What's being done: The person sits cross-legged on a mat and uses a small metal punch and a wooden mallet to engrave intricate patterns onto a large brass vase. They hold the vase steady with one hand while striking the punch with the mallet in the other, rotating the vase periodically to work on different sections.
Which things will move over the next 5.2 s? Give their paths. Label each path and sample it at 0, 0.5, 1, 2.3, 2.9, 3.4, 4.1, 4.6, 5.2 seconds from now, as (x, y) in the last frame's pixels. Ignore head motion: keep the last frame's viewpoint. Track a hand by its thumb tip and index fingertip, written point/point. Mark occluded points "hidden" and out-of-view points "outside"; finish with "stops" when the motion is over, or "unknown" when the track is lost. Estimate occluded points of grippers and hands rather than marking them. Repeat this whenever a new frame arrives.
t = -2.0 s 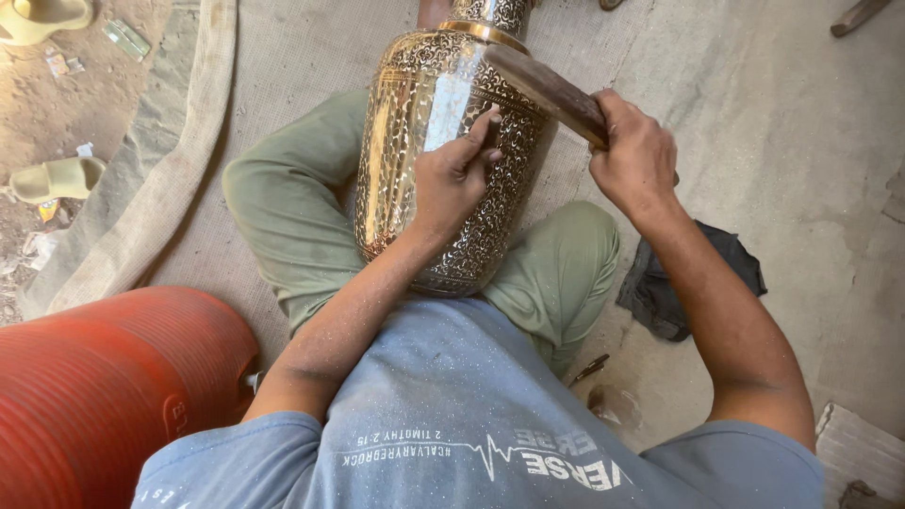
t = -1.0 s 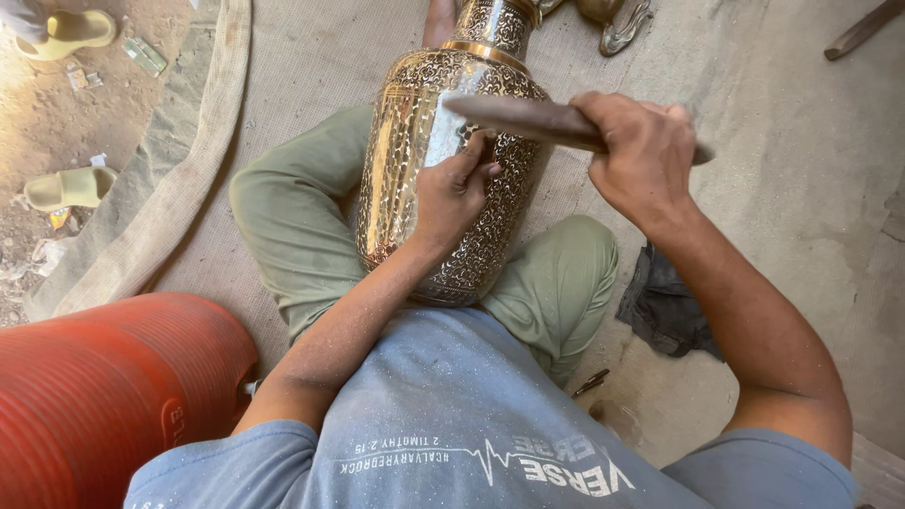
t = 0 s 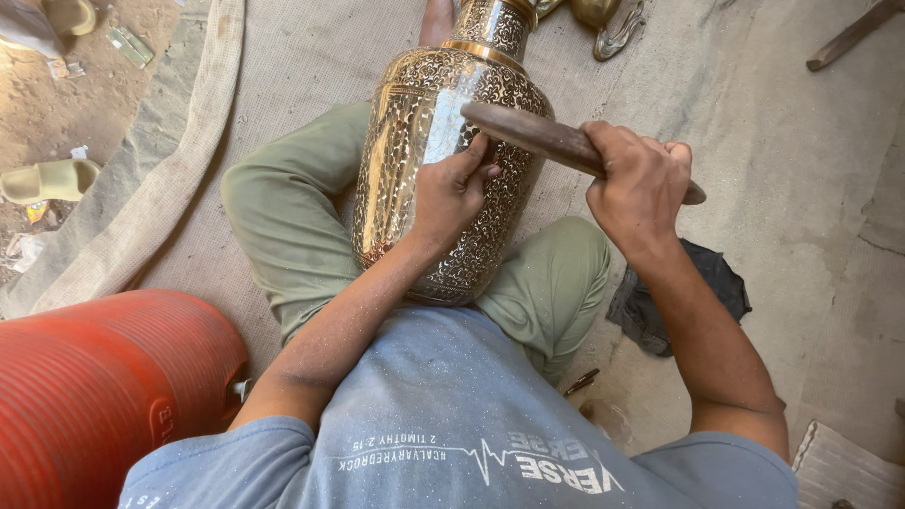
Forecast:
wooden stick mallet: (577, 148) (570, 126) (574, 153) (607, 115) (588, 118) (568, 114) (575, 122) (559, 106) (536, 124)
small metal punch: (488, 143) (495, 142) (494, 142) (478, 132) (480, 132) (482, 131) (485, 131) (484, 132) (464, 137)
left hand: (489, 160)/(494, 132) (491, 160)/(497, 131) (492, 160)/(500, 129) (484, 155)/(483, 119) (484, 154)/(478, 113) (482, 152)/(479, 112) (488, 150)/(484, 110) (487, 152)/(482, 112) (468, 158)/(467, 119)
right hand: (599, 159)/(582, 130) (604, 175)/(589, 135) (596, 171)/(585, 139) (620, 106)/(599, 99) (598, 108)/(582, 90) (599, 121)/(576, 96) (588, 128)/(567, 96) (585, 126)/(565, 89) (567, 139)/(541, 103)

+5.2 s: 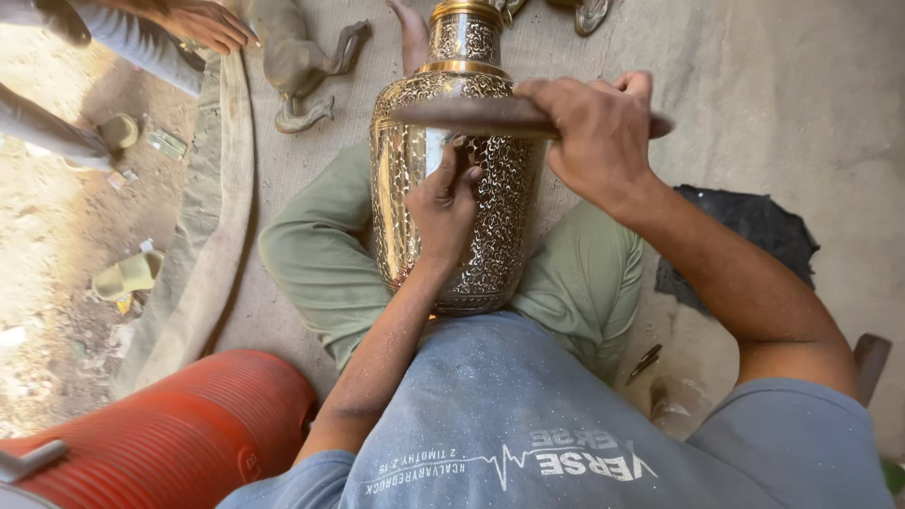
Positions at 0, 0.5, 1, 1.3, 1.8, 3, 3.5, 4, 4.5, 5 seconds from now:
wooden stick mallet: (526, 119) (528, 76) (552, 149) (560, 86) (572, 114) (547, 148) (532, 140) (541, 150) (524, 146) (535, 86)
small metal punch: (461, 148) (458, 151) (464, 159) (463, 168) (463, 165) (462, 173) (461, 163) (463, 175) (461, 166) (455, 167)
left hand: (470, 167)/(460, 132) (464, 169)/(451, 136) (472, 185)/(459, 147) (473, 186)/(466, 153) (471, 186)/(463, 146) (469, 181)/(462, 149) (467, 182)/(464, 149) (467, 180)/(469, 154) (465, 183)/(469, 155) (465, 185)/(456, 150)
right hand: (561, 125)/(526, 98) (550, 121)/(535, 88) (577, 161)/(572, 132) (557, 140)/(554, 105) (580, 128)/(566, 101) (565, 142)/(544, 118) (561, 147)/(539, 121) (550, 149)/(531, 120) (544, 148)/(524, 126) (547, 144)/(535, 109)

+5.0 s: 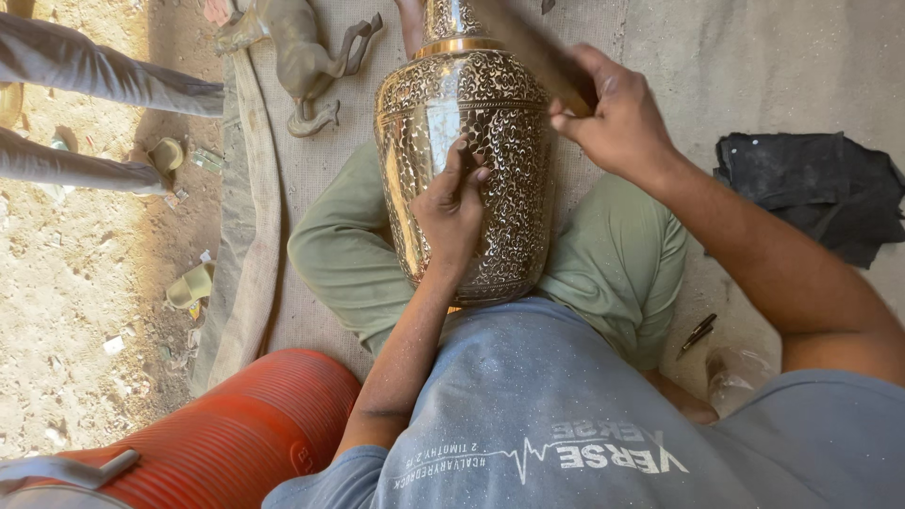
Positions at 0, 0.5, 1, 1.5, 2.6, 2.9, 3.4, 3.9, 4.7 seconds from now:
wooden stick mallet: (540, 54) (542, 60) (513, 64) (548, 113) (570, 92) (578, 36) (706, 330) (846, 440) (624, 436)
small metal punch: (465, 153) (464, 154) (462, 152) (467, 160) (509, 131) (530, 110) (365, 197) (338, 234) (328, 239)
left hand: (478, 170)/(464, 135) (474, 169)/(459, 137) (477, 165)/(462, 136) (477, 164)/(464, 136) (513, 152)/(502, 113) (531, 145)/(518, 97) (392, 203)/(375, 188) (355, 237)/(329, 221) (344, 238)/(318, 227)
right hand: (561, 115)/(543, 78) (563, 83)/(547, 67) (564, 94)/(534, 80) (555, 106)/(534, 85) (599, 91)/(580, 75) (608, 99)/(588, 76) (582, 332)/(599, 337) (657, 367)/(647, 423) (631, 412)/(632, 500)

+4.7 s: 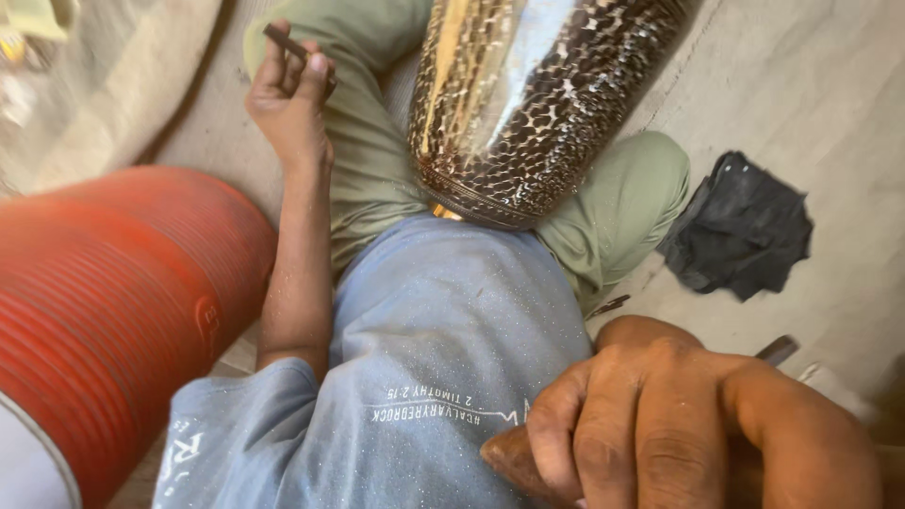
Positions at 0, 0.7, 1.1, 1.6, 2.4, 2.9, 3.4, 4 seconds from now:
wooden stick mallet: (764, 474) (751, 152) (678, 216) (643, 93) (686, 37) outside (649, 29) (650, 31)
small metal punch: (294, 49) (336, 38) outside (548, 18) (566, 17) (549, 14) (536, 21) (533, 20)
left hand: (319, 60)/(285, 24) (365, 54)/(334, 18) (494, 38)/outside (548, 57)/outside (554, 57)/outside (542, 49)/outside (532, 43)/outside (529, 42)/outside
right hand: (812, 466)/outside (652, 187)/(683, 171) (624, 231)/(640, 213) (602, 154)/(649, 127) (690, 65)/(695, 22) (679, 36)/outside (664, 40)/(667, 4) (664, 43)/(657, 19)

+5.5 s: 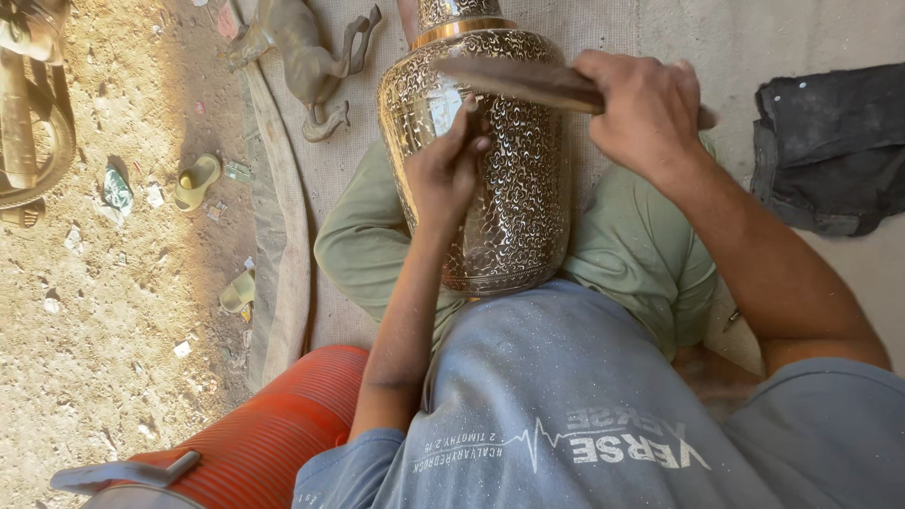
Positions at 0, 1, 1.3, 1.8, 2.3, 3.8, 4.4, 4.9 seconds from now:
wooden stick mallet: (568, 91) (563, 95) (558, 73) (554, 93) (549, 76) (581, 129) (647, 101) (575, 128)
small metal punch: (472, 115) (483, 111) (482, 111) (479, 110) (476, 112) (516, 124) (518, 115) (512, 114)
left hand: (484, 136)/(477, 102) (491, 135)/(491, 96) (489, 134)/(490, 100) (487, 133)/(490, 111) (484, 133)/(489, 116) (517, 140)/(526, 128) (514, 133)/(526, 115) (513, 129)/(520, 119)
right hand: (596, 97)/(583, 88) (577, 110)/(576, 76) (579, 111)/(575, 76) (580, 118)/(572, 83) (573, 128)/(570, 83) (575, 187)/(597, 150) (590, 164)/(611, 130) (588, 167)/(600, 134)

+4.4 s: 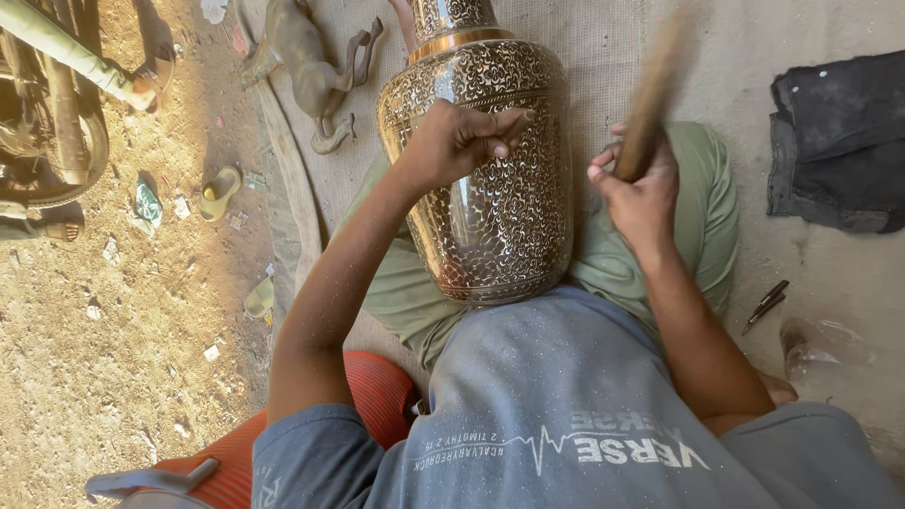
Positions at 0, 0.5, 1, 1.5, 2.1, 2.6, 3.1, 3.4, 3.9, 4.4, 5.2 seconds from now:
wooden stick mallet: (651, 102) (578, 132) (616, 111) (576, 136) (576, 138) (623, 115) (580, 91) (540, 56) (510, 50) (557, 65) (511, 69)
small metal punch: (518, 123) (512, 123) (515, 120) (510, 123) (513, 123) (481, 106) (472, 138) (472, 140) (470, 139) (478, 146) (472, 132)
left hand: (514, 141)/(526, 123) (513, 137)/(520, 126) (513, 138)/(520, 125) (510, 138)/(518, 128) (512, 136)/(521, 127) (490, 133)/(492, 95) (489, 155)/(465, 124) (492, 152)/(472, 129) (490, 150)/(463, 122) stops
right hand: (595, 168)/(614, 133) (593, 171)/(603, 138) (591, 177)/(602, 140) (590, 179)/(604, 140) (585, 188)/(603, 139) (602, 183)/(616, 145) (607, 96)/(588, 63) (575, 58)/(533, 40) (571, 51)/(524, 43) (583, 58)/(521, 45) (565, 69)/(513, 52)

